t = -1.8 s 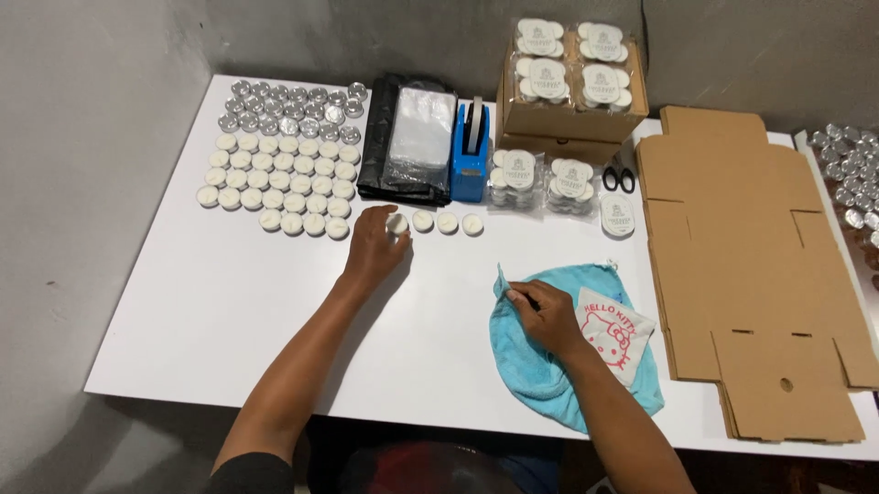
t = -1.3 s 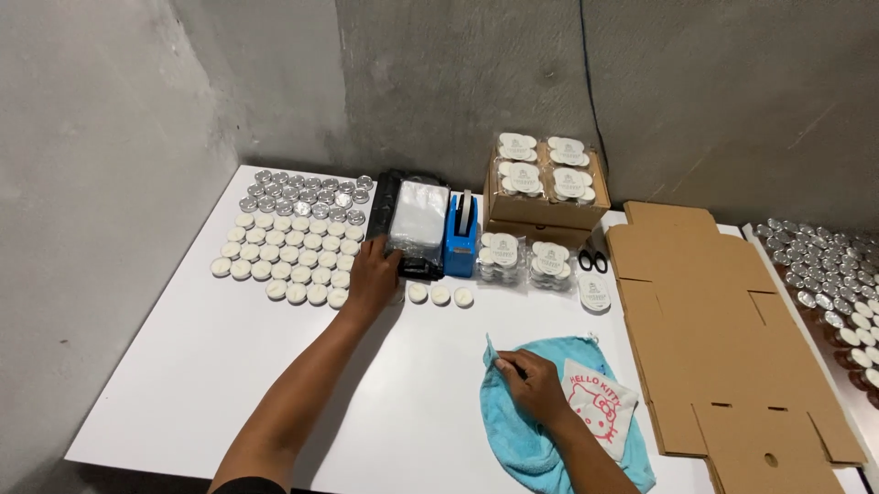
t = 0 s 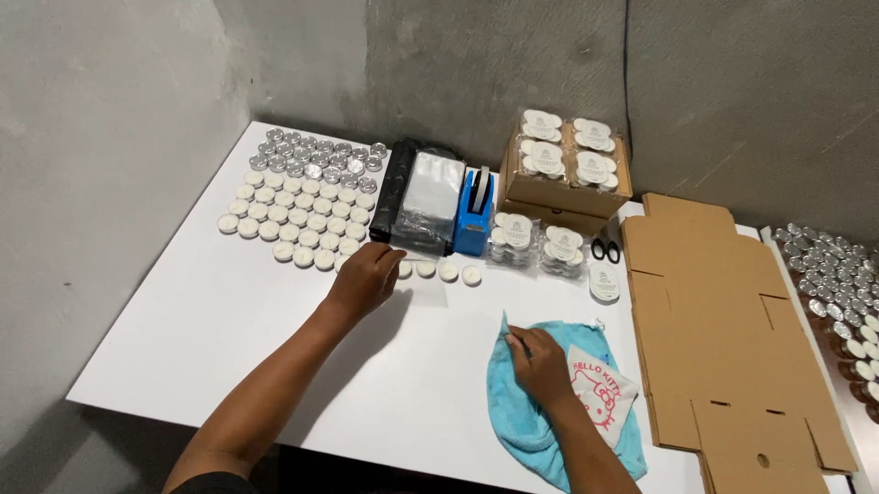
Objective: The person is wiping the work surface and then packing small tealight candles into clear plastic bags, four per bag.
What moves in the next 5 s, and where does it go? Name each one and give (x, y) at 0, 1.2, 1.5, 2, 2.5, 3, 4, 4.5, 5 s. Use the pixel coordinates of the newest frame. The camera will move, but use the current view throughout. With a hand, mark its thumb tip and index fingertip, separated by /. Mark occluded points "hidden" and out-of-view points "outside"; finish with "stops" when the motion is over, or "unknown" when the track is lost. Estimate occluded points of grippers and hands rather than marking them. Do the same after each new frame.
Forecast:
clear plastic bag: (419, 279) (425, 372) (419, 364) (374, 333) (391, 335) (415, 338) (391, 336) stops
white tealight candle: (471, 276) (471, 276) (471, 276) (471, 276) (460, 303) (443, 331) (359, 326) stops
white tealight candle: (448, 272) (448, 272) (448, 272) (448, 272) (448, 272) (448, 272) (445, 273) (426, 314) (413, 323)
left hand: (394, 261)/(402, 255) (432, 350)/(433, 342) (423, 335)/(423, 336) (365, 309)/(368, 305) (387, 308)/(390, 305) (413, 310)/(415, 308) (385, 310)/(386, 307) stops
right hand: (509, 340)/(509, 327) (445, 353)/(444, 358) (445, 343)/(445, 347) (478, 300)/(486, 283) (461, 320)/(466, 294) (443, 353)/(443, 327) (450, 291)/(457, 269) (431, 329)/(431, 303) (420, 335)/(417, 311)

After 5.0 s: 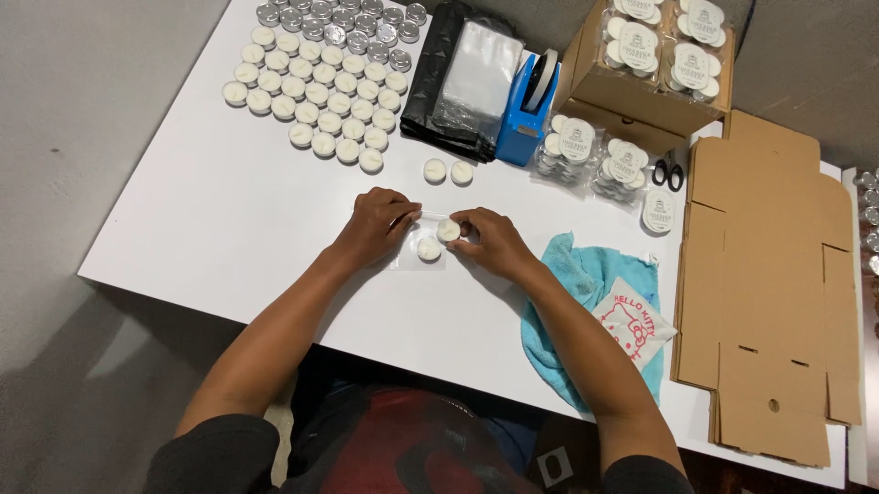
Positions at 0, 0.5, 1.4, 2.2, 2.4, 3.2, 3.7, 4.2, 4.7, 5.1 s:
clear plastic bag: (419, 242) (429, 247) (392, 241) (430, 247) (431, 248) (374, 241) (406, 237) (445, 243) (451, 242) (441, 245)
white tealight candle: (429, 248) (429, 248) (429, 248) (429, 248) (429, 248) (429, 248) (429, 248) (429, 248) (471, 261) (439, 254)
white tealight candle: (461, 173) (461, 173) (478, 208) (451, 259) (448, 257) (410, 250) (410, 250) (410, 250) (467, 259) (447, 257)
white tealight candle: (434, 170) (434, 170) (434, 170) (434, 170) (434, 170) (456, 172) (500, 201) (469, 232) (469, 236) (452, 233)
left hand: (416, 214)/(418, 208) (426, 219)/(428, 214) (384, 210)/(386, 207) (426, 216)/(430, 212) (424, 218)/(427, 214) (367, 211)/(371, 207) (402, 211)/(405, 208) (445, 215)/(447, 212) (426, 248)/(429, 206) (440, 272)/(446, 222)
right hand: (454, 245)/(452, 218) (474, 225)/(469, 206) (477, 225)/(487, 198) (465, 269)/(460, 250) (465, 260)/(458, 248) (456, 189)/(467, 165) (501, 221)/(512, 198) (475, 247)/(476, 223) (482, 265)/(485, 239) (466, 259)/(468, 237)

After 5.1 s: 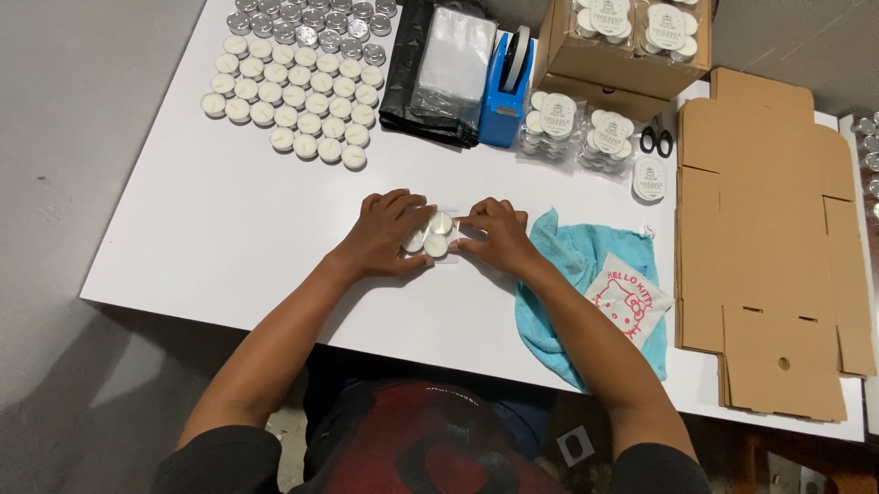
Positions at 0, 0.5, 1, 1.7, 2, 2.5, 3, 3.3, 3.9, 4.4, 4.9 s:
clear plastic bag: (430, 235) (427, 235) (428, 235) (429, 243) (430, 243) (436, 239) (434, 246) (437, 247) (433, 249) (447, 253) (458, 257)
white tealight candle: (413, 240) (408, 239) (408, 241) (404, 246) (420, 252) (447, 261) (475, 270) (476, 270) (472, 290) stops
white tealight candle: (427, 220) (413, 220) (411, 220) hidden hidden hidden hidden hidden (447, 283) stops
white tealight candle: (435, 246) (433, 246) (431, 246) (427, 250) (427, 250) (437, 250) (467, 246) (471, 247) (479, 256) stops
white tealight candle: (441, 222) (435, 222) (432, 222) (427, 227) (429, 227) (431, 228) (443, 238) (446, 239) (454, 251) stops
oval printed label: (650, 178) (650, 178) (650, 178) (650, 178) (650, 178) (650, 178) (650, 173) (649, 175) (673, 170) (627, 176) (492, 182)
left hand: (431, 262)/(433, 212) (425, 260)/(421, 207) (426, 260)/(416, 204) (427, 265)/(421, 208) (439, 268)/(433, 213) (433, 252)/(419, 213) (436, 253)/(404, 223) (438, 247)/(408, 221) (426, 224)/(409, 200) (430, 221)/(425, 200) (439, 214)/(443, 205)
right hand: (456, 247)/(457, 225) (453, 247)/(455, 233) (452, 248)/(455, 234) (448, 253)/(446, 233) (445, 253)/(444, 233) (501, 227)/(498, 222) (642, 183)/(666, 184) (650, 179)/(666, 183) (688, 166)/(685, 169) (639, 181)/(649, 159) (510, 176)/(510, 167)

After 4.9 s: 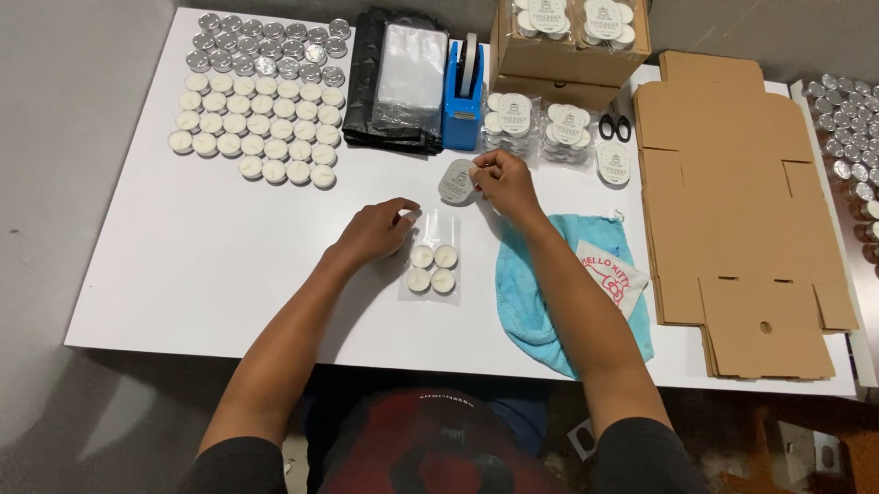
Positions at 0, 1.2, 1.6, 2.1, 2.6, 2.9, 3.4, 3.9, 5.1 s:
clear plastic bag: (433, 258) (429, 267) (428, 269) (425, 271) (422, 266) (422, 269) (438, 226) (448, 210) (453, 218)
white tealight candle: (418, 280) (418, 280) (418, 280) (418, 280) (402, 289) (402, 290) hidden hidden hidden
oval printed label: (457, 181) (430, 251) (431, 263) (426, 272) (422, 270) (421, 272) hidden hidden hidden
left hand: (408, 218)/(412, 209) (413, 219)/(413, 220) (413, 221)/(414, 221) (413, 222)/(414, 223) (390, 229)/(390, 216) (398, 246)/(397, 249) (410, 211)/(409, 214) (415, 186)/(418, 186) (426, 218)/(432, 212)
right hand: (475, 174)/(474, 166) (432, 208)/(435, 221) (437, 239)/(428, 238) (440, 237)/(428, 232) (453, 234)/(457, 244) (444, 246)/(449, 256) (466, 208)/(464, 205) (481, 184)/(478, 183) (480, 222)/(473, 207)

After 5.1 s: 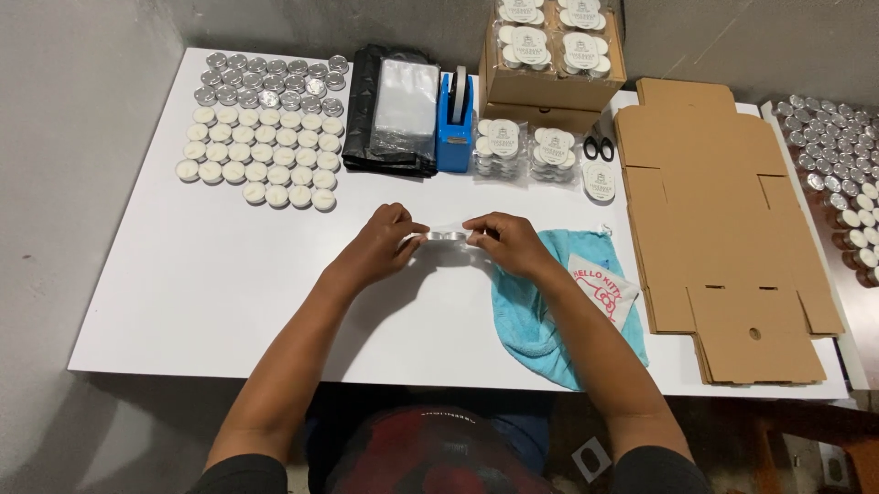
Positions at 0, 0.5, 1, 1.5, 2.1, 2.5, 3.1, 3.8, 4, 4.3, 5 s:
piece of clear tape: hidden hidden hidden hidden hidden hidden (454, 153) (444, 250) stops
left hand: (422, 238)/(427, 232) (421, 216)/(426, 227) (419, 260)/(426, 254) (427, 283)/(428, 264) (426, 284)/(428, 263) (425, 286)/(428, 264) (425, 286)/(428, 263) (425, 287)/(426, 264) (426, 286)/(428, 264) (425, 286)/(428, 264) (419, 269)/(422, 263)
right hand: (474, 241)/(466, 227) (471, 222)/(464, 223) (473, 264)/(465, 259) (468, 246)/(466, 245) (459, 132)/(460, 136) (466, 135)/(461, 133) (458, 153)/(454, 161) (452, 246)/(447, 246) (449, 246)/(447, 243) (446, 247)/(447, 231) (456, 273)/(450, 247)

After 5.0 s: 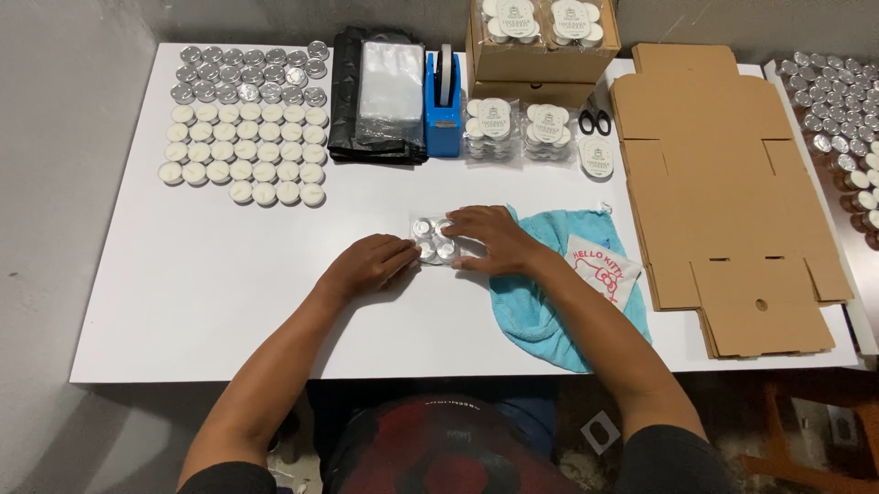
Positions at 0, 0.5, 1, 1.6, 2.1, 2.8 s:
clear plastic bag: (435, 240) (435, 228) (446, 222) (475, 197) (553, 117) (550, 121)
oval printed label: hidden hidden (446, 221) (477, 194) (556, 116) (552, 118)
left hand: (414, 260)/(417, 254) (414, 215)/(415, 216) (423, 216)/(421, 201) (426, 224)/(424, 207) (373, 246)/(374, 234) (340, 237)/(341, 238)
right hand: (452, 261)/(445, 235) (453, 240)/(450, 227) (462, 216)/(461, 217) (493, 188)/(496, 194) (572, 112)/(572, 120) (528, 188)/(532, 189)

